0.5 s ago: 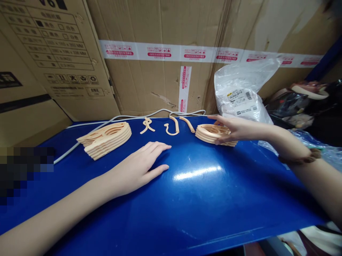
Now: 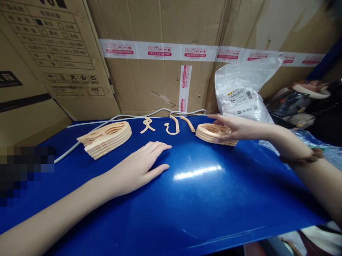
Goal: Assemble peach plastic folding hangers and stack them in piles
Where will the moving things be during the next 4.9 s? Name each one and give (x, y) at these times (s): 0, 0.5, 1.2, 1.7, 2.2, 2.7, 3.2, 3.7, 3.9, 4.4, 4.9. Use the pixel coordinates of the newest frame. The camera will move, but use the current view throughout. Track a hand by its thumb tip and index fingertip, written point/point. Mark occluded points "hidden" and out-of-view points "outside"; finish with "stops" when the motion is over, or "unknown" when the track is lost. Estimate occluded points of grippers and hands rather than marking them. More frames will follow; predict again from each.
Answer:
folded peach plastic hanger: (215, 131) (215, 130) (215, 130) (207, 131) stops
peach plastic hanger arm: (189, 122) (189, 122) (189, 122) (189, 122) (188, 124) (176, 126) (165, 128) (175, 122) (175, 121) (177, 119) (170, 155)
peach plastic hanger arm: (175, 121) (175, 121) (175, 121) (175, 121) (175, 121) (175, 121) (175, 121) (175, 117) (175, 113) (175, 115) (173, 149)
left hand: (170, 165)/(172, 150) (169, 165)/(172, 150) (169, 165)/(172, 150) (168, 165)/(171, 151) (164, 165)/(169, 153) (163, 165)/(168, 150) (165, 164)/(169, 150) (164, 165)/(169, 151) (164, 165)/(169, 152) (164, 167)/(168, 151) (154, 154)/(159, 134)
right hand: (216, 139)/(206, 118) (216, 138)/(206, 117) (215, 138)/(207, 117) (189, 125)/(188, 117) (181, 125)/(182, 121) (179, 112)/(179, 114) (174, 128)/(168, 124) (171, 117)/(171, 116) (174, 116)/(179, 116) (172, 120)/(180, 120) (180, 157)/(182, 154)

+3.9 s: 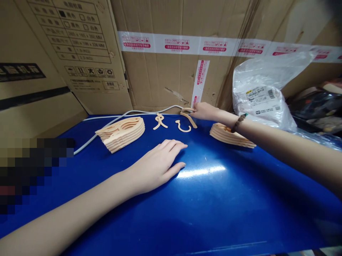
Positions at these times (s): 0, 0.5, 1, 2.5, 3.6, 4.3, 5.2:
peach plastic hanger arm: (190, 118) (193, 117) (189, 153) (197, 161) (198, 162) (201, 174) (208, 180)
peach plastic hanger arm: (188, 110) (187, 112) (187, 147) (193, 149) (198, 148) (202, 168) (208, 173)
large peach hanger hook: (182, 129) (182, 129) (182, 129) (183, 129) (186, 143) (186, 143) (208, 162)
small peach S-shaped clip: (158, 123) (158, 123) (158, 123) (158, 123) (163, 129) (182, 141) (188, 145)
small peach S-shaped clip: (162, 122) (162, 122) (162, 122) (162, 122) hidden (190, 151) (194, 150)
left hand: (186, 163)/(189, 150) (186, 165)/(188, 149) (173, 151)/(179, 131) (179, 156)/(175, 155) (179, 157)/(184, 158) (186, 168)/(180, 169) (189, 176)/(200, 164)
right hand: (190, 112)/(194, 113) (188, 117)/(196, 117) (201, 156)/(202, 153) (192, 134)/(186, 127) (161, 129)/(155, 125) (199, 148)/(182, 138) (209, 154)/(203, 154)

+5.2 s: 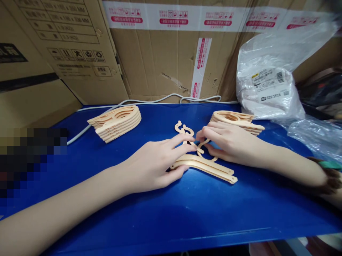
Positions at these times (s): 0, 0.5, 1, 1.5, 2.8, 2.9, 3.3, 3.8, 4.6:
peach plastic hanger arm: (205, 169) (206, 167) (202, 162) (203, 163) (166, 139) (165, 141) (168, 143) (166, 148) (173, 151)
large peach hanger hook: (206, 151) (213, 144) (205, 127) (200, 132) (203, 128) (202, 128) (205, 127) (201, 130) (205, 129)
left hand: (184, 165)/(196, 153) (185, 162)/(192, 152) (183, 152)/(180, 151) (185, 154)/(181, 155) (179, 144)/(168, 146) (177, 148)/(168, 147) (184, 149)/(173, 147) (178, 149)/(171, 153) (183, 154)/(174, 160)
right hand: (207, 142)/(200, 142) (215, 138)/(204, 137) (207, 136)/(205, 135) (202, 139)/(196, 133) (203, 135)/(202, 132) (204, 135)/(202, 131) (203, 136)/(204, 131) (203, 135)/(197, 121) (202, 139)/(200, 126)

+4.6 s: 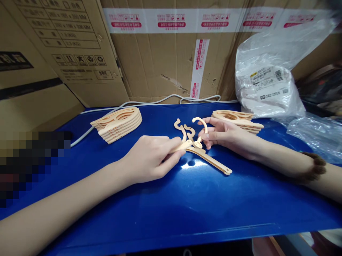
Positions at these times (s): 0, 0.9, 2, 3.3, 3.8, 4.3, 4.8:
peach plastic hanger arm: (172, 150) (174, 151) (167, 145) (167, 146) stops
left hand: (182, 153)/(173, 159) (187, 156)/(184, 153) (186, 155)/(177, 150) (187, 157)/(176, 153) (186, 156)/(180, 150) (187, 157)/(182, 149) (187, 156)/(183, 147)
right hand: (200, 138)/(198, 126) (201, 138)/(194, 124) (199, 142)/(197, 128) (200, 142)/(196, 130) (202, 139)/(195, 122) (203, 138)/(193, 119) (201, 139)/(191, 120)

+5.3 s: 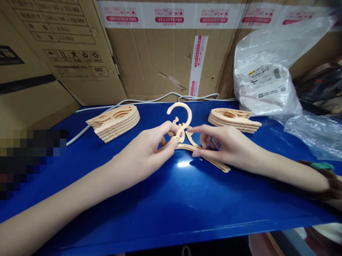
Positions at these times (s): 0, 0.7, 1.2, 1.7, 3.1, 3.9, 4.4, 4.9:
peach plastic hanger arm: (160, 149) (156, 161) (156, 163) (155, 166) (159, 168) (155, 154) (157, 152) (187, 164)
peach plastic hanger arm: (203, 153) (198, 146) (199, 149) (199, 152) (198, 155) (203, 138) (200, 131) (204, 123)
large peach hanger hook: (183, 114) (177, 118) (178, 124) (181, 128) (183, 127) (189, 133) (190, 132) (196, 127)
left hand: (180, 144)/(182, 141) (180, 141)/(180, 142) (180, 140)/(183, 141) (183, 146)/(185, 147) (186, 149)/(186, 149) (186, 155)/(175, 162) (187, 157)/(174, 161) (188, 165)/(188, 167)
right hand: (193, 155)/(187, 133) (199, 146)/(196, 151) (197, 155)/(196, 154) (198, 158)/(190, 151) (195, 159)/(198, 164) (196, 152)/(197, 137) (197, 150)/(189, 141) (202, 133)/(207, 139)

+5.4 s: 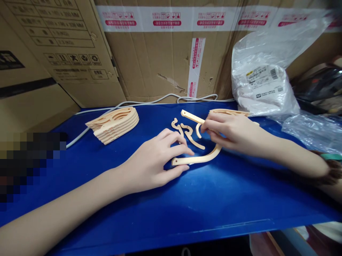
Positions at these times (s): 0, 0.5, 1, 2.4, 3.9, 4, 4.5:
peach plastic hanger arm: (198, 159) (201, 154) (201, 151) (194, 154) (198, 151) (198, 150) (195, 154)
peach plastic hanger arm: (202, 122) (204, 124) (201, 129) (201, 128) (203, 126) (203, 124) (200, 122)
small peach S-shaped clip: (178, 128) (178, 127) (164, 130) hidden hidden hidden (155, 135)
small peach S-shaped clip: (191, 138) (192, 138) (169, 138) (166, 143) (177, 145) (176, 145) (175, 153)
left hand: (185, 166)/(193, 157) (194, 179)/(194, 143) (173, 148)/(176, 147) (166, 144)/(162, 147) (179, 145)/(177, 155) (179, 145)/(174, 157) (182, 160)/(169, 163)
right hand: (210, 133)/(203, 134) (212, 131)/(207, 133) (212, 135)/(203, 137) (197, 158)/(197, 156) (196, 155)/(188, 150) (196, 155)/(188, 149) (194, 159)/(186, 152)

